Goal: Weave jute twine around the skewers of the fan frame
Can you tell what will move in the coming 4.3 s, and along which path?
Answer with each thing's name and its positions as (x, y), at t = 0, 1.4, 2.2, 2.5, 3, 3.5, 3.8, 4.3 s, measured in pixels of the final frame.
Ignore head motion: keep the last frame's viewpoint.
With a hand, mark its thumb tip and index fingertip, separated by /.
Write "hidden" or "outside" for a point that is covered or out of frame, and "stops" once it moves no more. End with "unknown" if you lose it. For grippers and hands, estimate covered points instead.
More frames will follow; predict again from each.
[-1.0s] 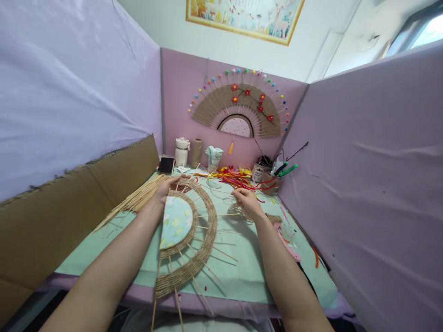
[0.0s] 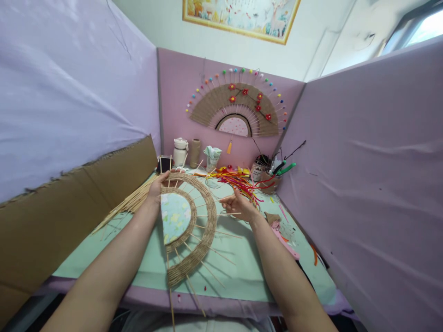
woven semicircular fan frame with skewers: (188, 219) (188, 205) (195, 194) (196, 191) (192, 181) (190, 179) (190, 178) (184, 173)
left hand: (170, 172)/(173, 170) (163, 171)/(165, 169) (187, 184)/(189, 180) (192, 189)/(195, 183) (185, 182)/(188, 175) (184, 181)/(186, 174) (183, 180)/(186, 173) (179, 176)/(179, 167)
right hand: (235, 187)/(222, 202) (226, 197)/(225, 208) (229, 198)/(227, 204) (232, 196)/(229, 201) (242, 184)/(232, 192) (243, 184)/(232, 189) (241, 185)/(231, 189) (237, 186)/(235, 189)

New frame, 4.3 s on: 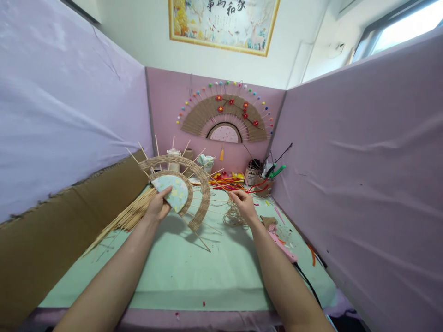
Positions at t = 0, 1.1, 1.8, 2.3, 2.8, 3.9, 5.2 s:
woven semicircular fan frame with skewers: (178, 184) (183, 176) (186, 180) (177, 177) stops
loose tangle of jute twine: (234, 215) (239, 218) (239, 216) (238, 213) (240, 216) (235, 225) (238, 220)
left hand: (173, 188)/(172, 178) (180, 182)/(177, 172) (200, 196)/(203, 185) (193, 192)/(193, 181) (194, 192)/(196, 184) (190, 189)/(193, 179) (193, 192)/(195, 184)
right hand: (231, 193)/(229, 196) (232, 197)/(229, 196) (234, 191)/(232, 199) (239, 189)/(232, 194) (247, 191)/(240, 193) (235, 200)/(224, 202) (220, 218)/(219, 224)

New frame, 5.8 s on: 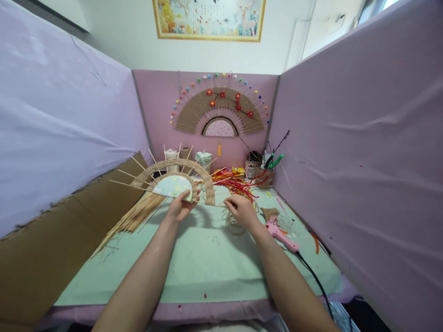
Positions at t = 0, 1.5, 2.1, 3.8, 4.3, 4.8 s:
woven semicircular fan frame with skewers: (176, 180) (195, 196) (193, 185) (181, 178) stops
loose tangle of jute twine: (235, 220) (237, 226) (236, 224) (236, 195) (228, 207) (231, 207)
left hand: (190, 191)/(193, 185) (208, 201)/(213, 196) (207, 204)/(213, 192) (186, 206)/(198, 191) (193, 204)/(202, 189) (196, 201)/(203, 189)
right hand: (226, 202)/(224, 205) (222, 202)/(219, 207) (224, 206)/(225, 210) (234, 180)/(232, 179) (215, 203)/(214, 209) (224, 197)/(226, 203)

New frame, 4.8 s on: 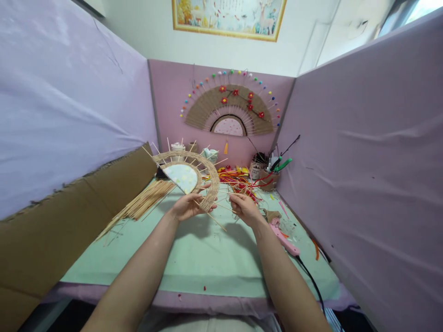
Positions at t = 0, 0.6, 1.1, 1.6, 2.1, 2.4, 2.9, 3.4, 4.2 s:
woven semicircular fan frame with skewers: (190, 173) (195, 175) (201, 177) (200, 175) (203, 178) (207, 181) (212, 185) (212, 194) (186, 203)
loose tangle of jute twine: (236, 205) (238, 204) (241, 202) (240, 202) (241, 202) (242, 203) (244, 203) (246, 203) (236, 202)
left hand: (202, 196)/(209, 184) (203, 201)/(214, 189) (202, 205)/(217, 192) (199, 206)/(214, 196) (194, 209)/(211, 202) (192, 213)/(210, 210) (195, 216)/(211, 216) (200, 197)/(206, 188) (180, 200)/(183, 196)
right hand: (230, 195)/(231, 201) (235, 192)/(235, 196) (234, 191)/(235, 196) (238, 192)/(242, 199) (242, 195)/(244, 198) (240, 195)/(241, 197) (246, 186)/(237, 193) (238, 191)/(235, 195) (240, 193)/(244, 193)

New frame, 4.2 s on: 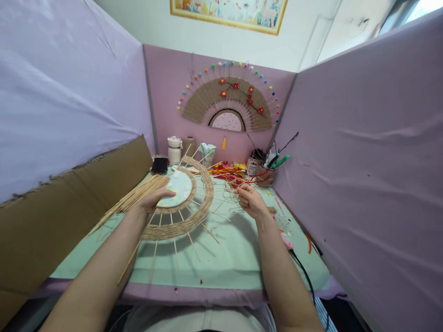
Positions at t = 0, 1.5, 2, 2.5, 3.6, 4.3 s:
woven semicircular fan frame with skewers: (183, 198) (190, 206) hidden hidden (193, 174) (170, 156)
left hand: (176, 194)/(180, 191) (182, 201)/(188, 195) unknown
right hand: (238, 189)/(242, 189) (245, 184)/(247, 184) (249, 183)/(252, 181) (235, 187)/(237, 186) (234, 186)/(230, 184) (240, 184)/(236, 184)

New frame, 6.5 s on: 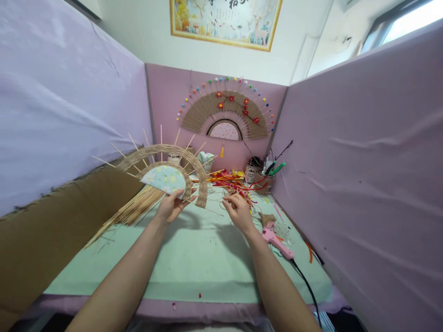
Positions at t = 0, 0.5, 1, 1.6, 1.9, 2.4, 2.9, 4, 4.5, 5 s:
woven semicircular fan frame with skewers: (167, 171) (174, 163) (175, 172) (177, 171) (185, 171) (184, 174) (182, 173) (190, 176) (198, 182) (204, 187)
left hand: (184, 190)/(185, 181) (190, 180)/(193, 173) (189, 186)/(192, 179) (196, 189)/(194, 179) (203, 193)/(201, 182) (200, 191)/(199, 182) (196, 190)/(197, 183) (193, 190)/(193, 187) (196, 191)/(199, 190) (200, 196)/(205, 194)
right hand: (225, 202)/(222, 200) (248, 200)/(239, 200) (235, 205)/(228, 210) (220, 219)/(215, 214) (227, 212)/(223, 214) (233, 207)/(234, 212) (236, 206)/(236, 211) (234, 208)/(234, 211) (231, 209)/(232, 213) (232, 209)/(232, 215)

